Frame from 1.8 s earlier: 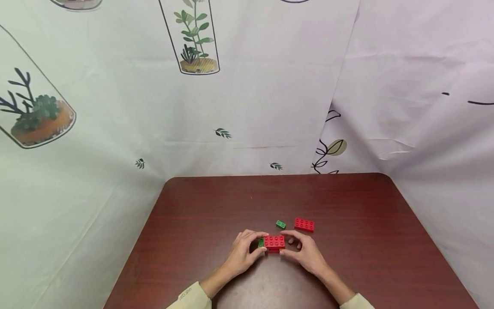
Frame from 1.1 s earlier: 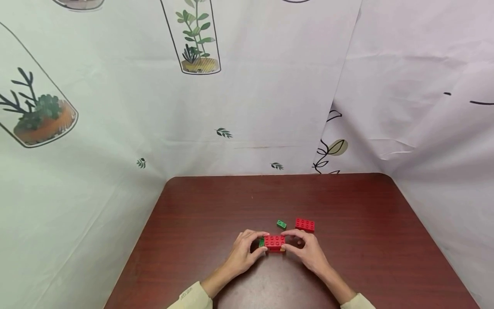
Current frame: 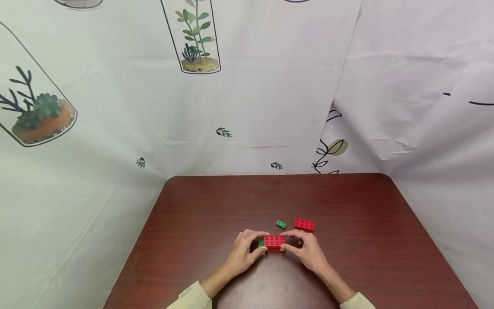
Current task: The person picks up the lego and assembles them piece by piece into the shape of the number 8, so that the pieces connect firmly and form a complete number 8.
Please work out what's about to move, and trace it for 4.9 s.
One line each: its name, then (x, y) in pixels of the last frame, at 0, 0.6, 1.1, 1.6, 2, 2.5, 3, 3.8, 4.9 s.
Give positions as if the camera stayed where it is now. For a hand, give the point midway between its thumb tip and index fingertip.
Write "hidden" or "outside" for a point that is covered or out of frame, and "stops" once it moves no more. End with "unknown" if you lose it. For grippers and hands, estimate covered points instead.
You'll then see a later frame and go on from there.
right hand: (278, 244) (277, 245) (279, 244) (280, 242) (283, 234) (284, 232) (280, 228) (272, 228) (270, 228)

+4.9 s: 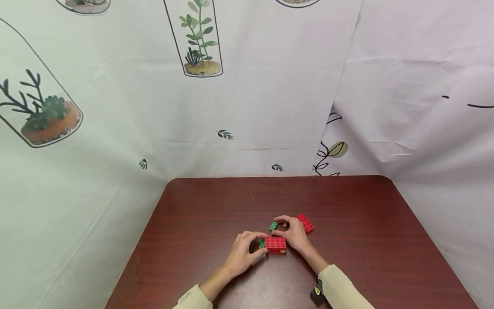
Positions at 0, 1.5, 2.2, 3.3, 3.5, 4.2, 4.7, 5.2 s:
small green lego brick: (273, 227) (279, 227) (283, 227) (284, 235) (285, 236) (284, 239) stops
right hand: (271, 230) (276, 230) (280, 230) (282, 240) (282, 241) (280, 244) stops

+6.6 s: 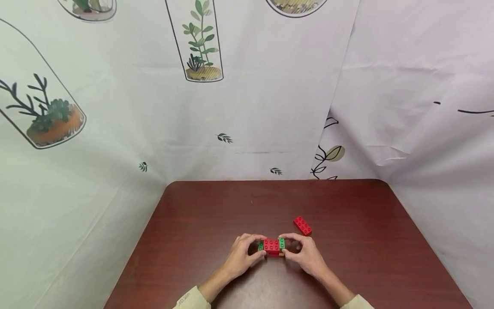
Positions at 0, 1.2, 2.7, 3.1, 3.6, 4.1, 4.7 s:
left hand: (264, 249) (260, 247) (260, 249) (260, 249) (259, 249) (254, 245) (259, 241)

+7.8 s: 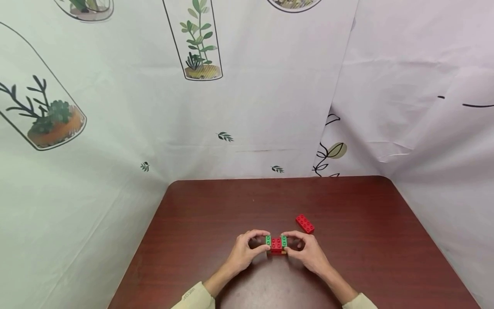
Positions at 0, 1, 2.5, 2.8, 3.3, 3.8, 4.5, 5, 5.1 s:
right hand: (280, 246) (280, 245) (306, 229) (307, 230) (307, 230) (307, 231) (305, 233) stops

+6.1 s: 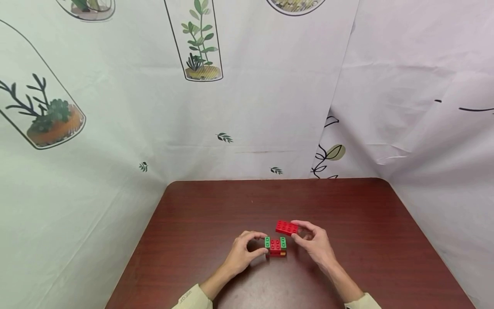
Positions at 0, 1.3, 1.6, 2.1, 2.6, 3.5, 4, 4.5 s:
red 2x4 lego brick: (287, 228) (276, 239) stops
right hand: (289, 233) (278, 243) stops

